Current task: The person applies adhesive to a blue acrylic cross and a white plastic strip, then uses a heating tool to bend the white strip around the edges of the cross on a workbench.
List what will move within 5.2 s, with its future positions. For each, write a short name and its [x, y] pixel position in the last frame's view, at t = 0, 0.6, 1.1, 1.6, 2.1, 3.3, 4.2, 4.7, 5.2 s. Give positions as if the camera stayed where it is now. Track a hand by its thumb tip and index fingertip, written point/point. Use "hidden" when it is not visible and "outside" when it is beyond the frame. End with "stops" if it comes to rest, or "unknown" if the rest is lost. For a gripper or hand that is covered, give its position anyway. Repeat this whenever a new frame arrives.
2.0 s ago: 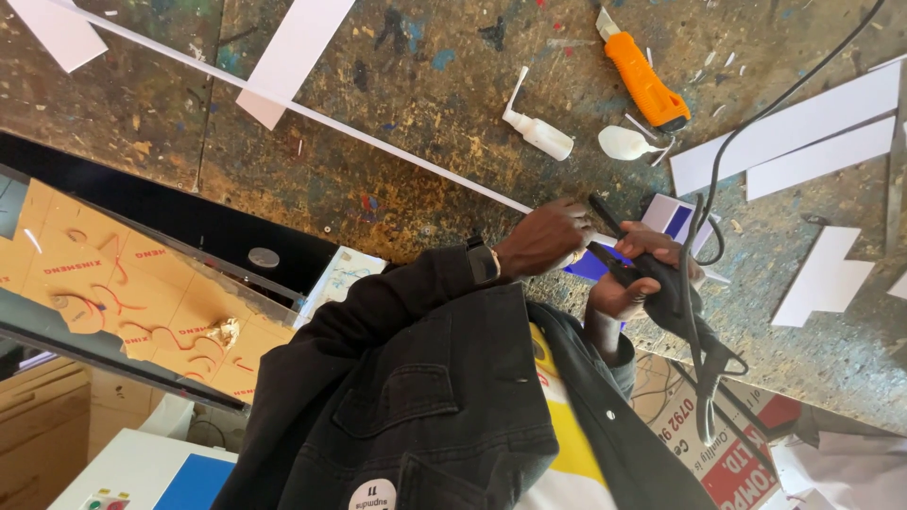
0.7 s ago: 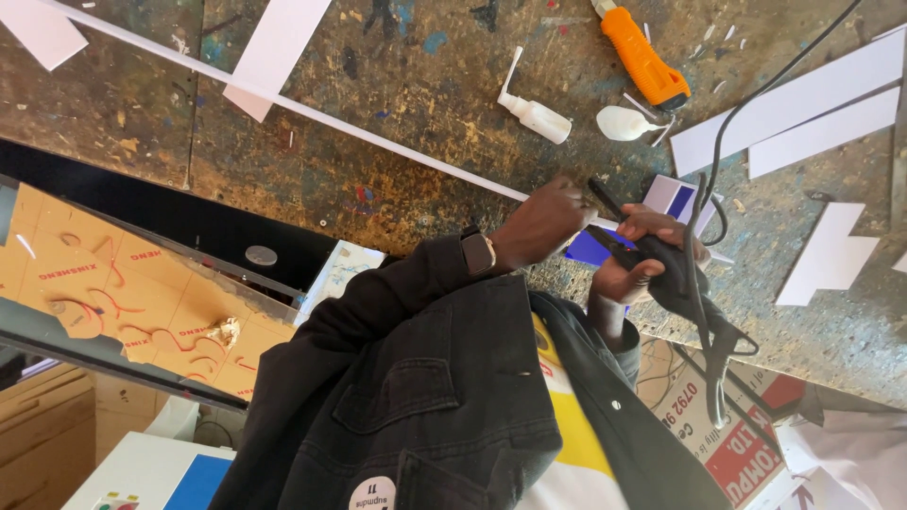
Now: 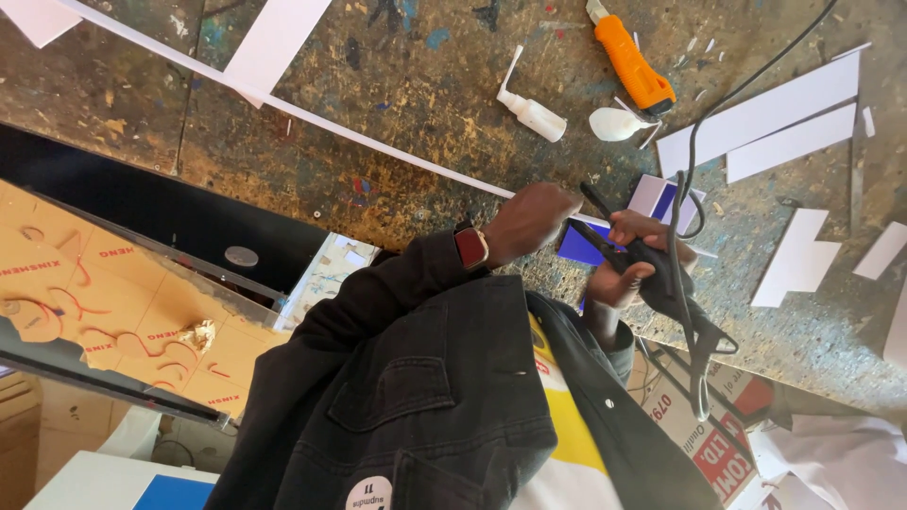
black flat iron heating tool: [658, 276] [656, 266] [656, 262] [655, 263] [657, 265] [774, 222] stops
blue acrylic cross: [592, 244] [592, 244] [592, 244] [592, 244] [592, 244] [592, 244] [577, 246] [570, 242] [578, 248]
long white plastic strip: [354, 136] [360, 143] [369, 146] [372, 144] [368, 145] [323, 123] [319, 169] [344, 216] [358, 220]
left hand: [560, 213]/[565, 221] [567, 231]/[568, 225] [571, 218]/[577, 217] [572, 221]/[577, 220] [570, 219]/[578, 218] [520, 208]/[519, 197] [543, 184]/[538, 185] [554, 187]/[541, 188] [557, 186]/[544, 190]
right hand: [650, 277]/[651, 246] [643, 268]/[644, 231] [646, 258]/[649, 225] [645, 260]/[651, 225] [650, 258]/[656, 226] [697, 273]/[717, 246] [609, 297]/[611, 277] [598, 289]/[598, 276] [638, 255]/[635, 266]

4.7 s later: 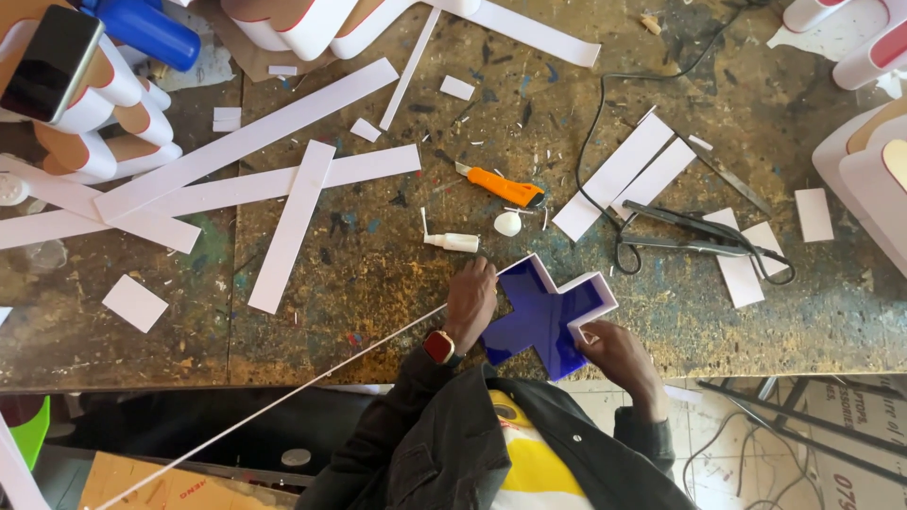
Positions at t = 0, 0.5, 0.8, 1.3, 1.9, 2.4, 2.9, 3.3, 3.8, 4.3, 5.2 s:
long white plastic strip: [347, 361] [355, 357] [367, 345] [385, 331] [389, 327] [375, 345] [350, 366] [357, 367] stops
rounded white glue bottle: [507, 222] [507, 222] [507, 222] [507, 222] [507, 222] [507, 222] [512, 210] [546, 299] [534, 296] [534, 298] [520, 308]
right hand: [569, 341]/[570, 332] [578, 298]/[590, 309] [571, 271]/[572, 291] [565, 280]/[566, 286] [569, 276]/[568, 284] [565, 268]/[568, 281] [507, 218]/[527, 214] [528, 296]/[542, 314] [525, 298]/[532, 320] [525, 299]/[532, 322] [511, 308]/[524, 332]

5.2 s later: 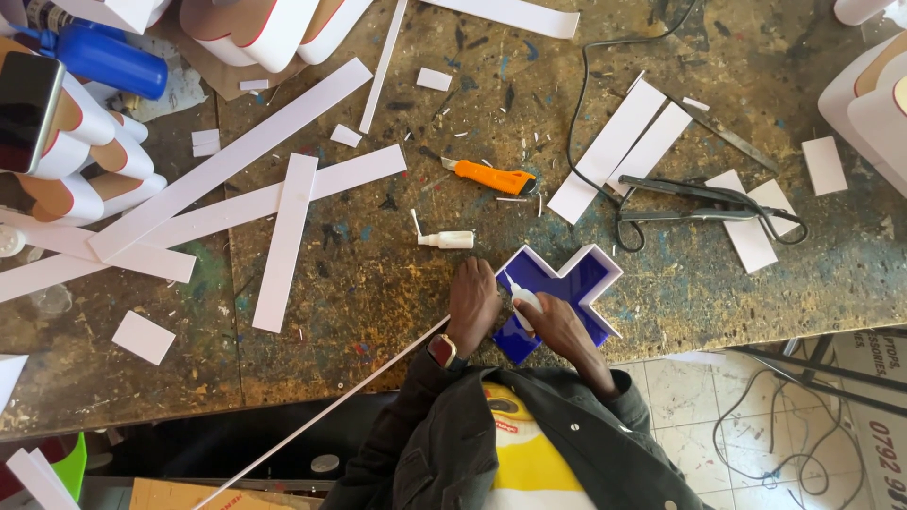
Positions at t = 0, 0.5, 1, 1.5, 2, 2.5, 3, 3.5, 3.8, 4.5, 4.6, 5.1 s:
blue acrylic cross: [544, 293] [538, 302] [552, 307] [550, 305] [550, 309] [554, 305] [557, 305] [548, 291] [545, 291] [530, 278] [521, 278] [522, 270]
long white plastic strip: [371, 377] [369, 378] [374, 379] [368, 385] [362, 387] [375, 375] [368, 380] [373, 369] [374, 369] [369, 361] [369, 358] [383, 335]
rounded white glue bottle: [524, 302] [544, 302] [569, 185] [567, 177] stops
white spray bottle with long nozzle: [451, 239] [451, 239] [451, 239] [457, 233] [575, 298] [588, 296] [623, 255] stops
left hand: [487, 281]/[485, 282] [489, 282]/[487, 281] [492, 282]/[486, 278] [497, 278]/[494, 270] [493, 283]/[492, 283] [493, 283]/[491, 282] [494, 281]/[491, 281] [491, 267]/[485, 270] [488, 266]/[483, 271] [486, 260]/[484, 263] stops
right hand: [514, 303]/[530, 326] [528, 306]/[541, 325] [564, 196]/[577, 175] [458, 250]/[461, 227] [571, 288]/[576, 322] [589, 284]/[590, 317] [584, 304]/[601, 321] [580, 294]/[588, 312] [579, 293]/[587, 311] [521, 223]/[529, 228] stops

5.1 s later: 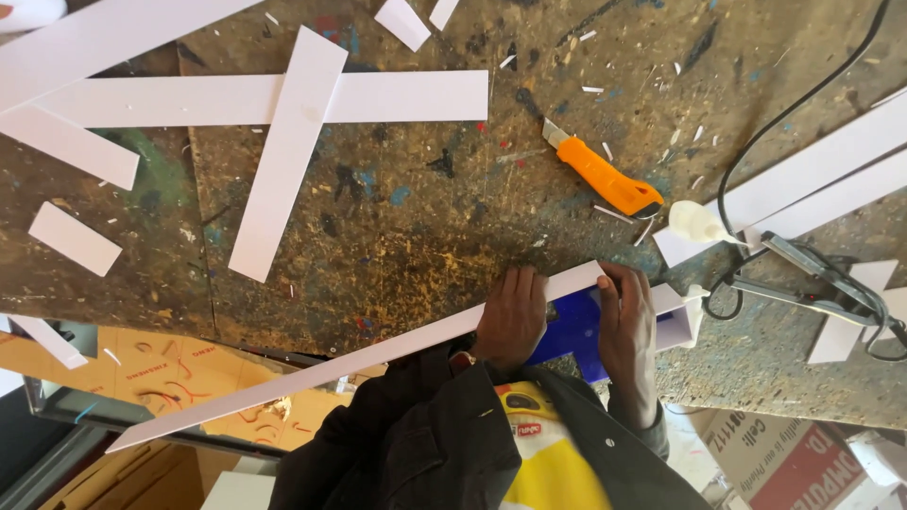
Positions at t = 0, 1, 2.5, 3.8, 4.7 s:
black flat iron heating tool: [813, 280] [813, 280] [813, 280] outside [799, 475]
blue acrylic cross: [578, 327] [571, 323] [604, 421] [591, 425] outside
long white plastic strip: [390, 348] [384, 332] [399, 464] [315, 495] outside
left hand: [547, 283]/[537, 289] [544, 282]/[537, 284] [545, 281]/[550, 267] [540, 282]/[541, 270] [669, 411]/[688, 373]
right hand: [605, 274]/[600, 267] [585, 265]/[581, 268] [840, 323]/[785, 314] outside [797, 476]/[822, 440]

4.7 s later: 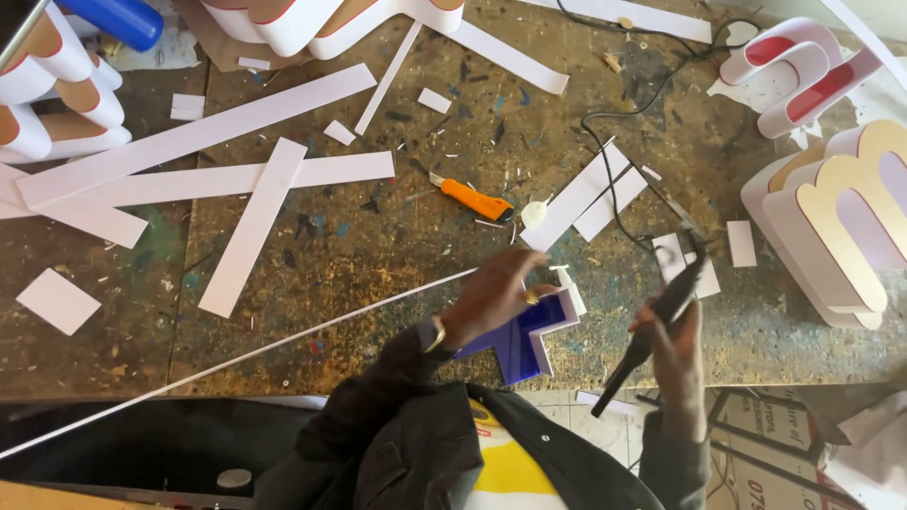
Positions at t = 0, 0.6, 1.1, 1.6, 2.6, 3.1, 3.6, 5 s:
black flat iron heating tool: [658, 323] [621, 387] [644, 347] [530, 274] [490, 264] [481, 259] stops
blue acrylic cross: [519, 329] [519, 329] [519, 329] [479, 322] [443, 306] [439, 308] [435, 307] [445, 312]
long white plastic strip: [298, 336] [298, 336] [298, 336] [239, 341] [215, 303] [201, 310] [194, 309] [203, 320]
left hand: [550, 295]/[546, 258] [675, 290]/[729, 305] [482, 256]/[478, 238] [462, 282]/[460, 276] [439, 285]/[440, 281] [441, 284]/[445, 282] [443, 285]/[447, 282] [464, 287]/[459, 281]
right hand: [645, 310]/[656, 294] [604, 409]/[593, 378] [639, 343]/[639, 323] [518, 268]/[517, 249] [472, 261]/[472, 242] [457, 258]/[460, 238] [455, 261]/[459, 241] [455, 256]/[459, 231]

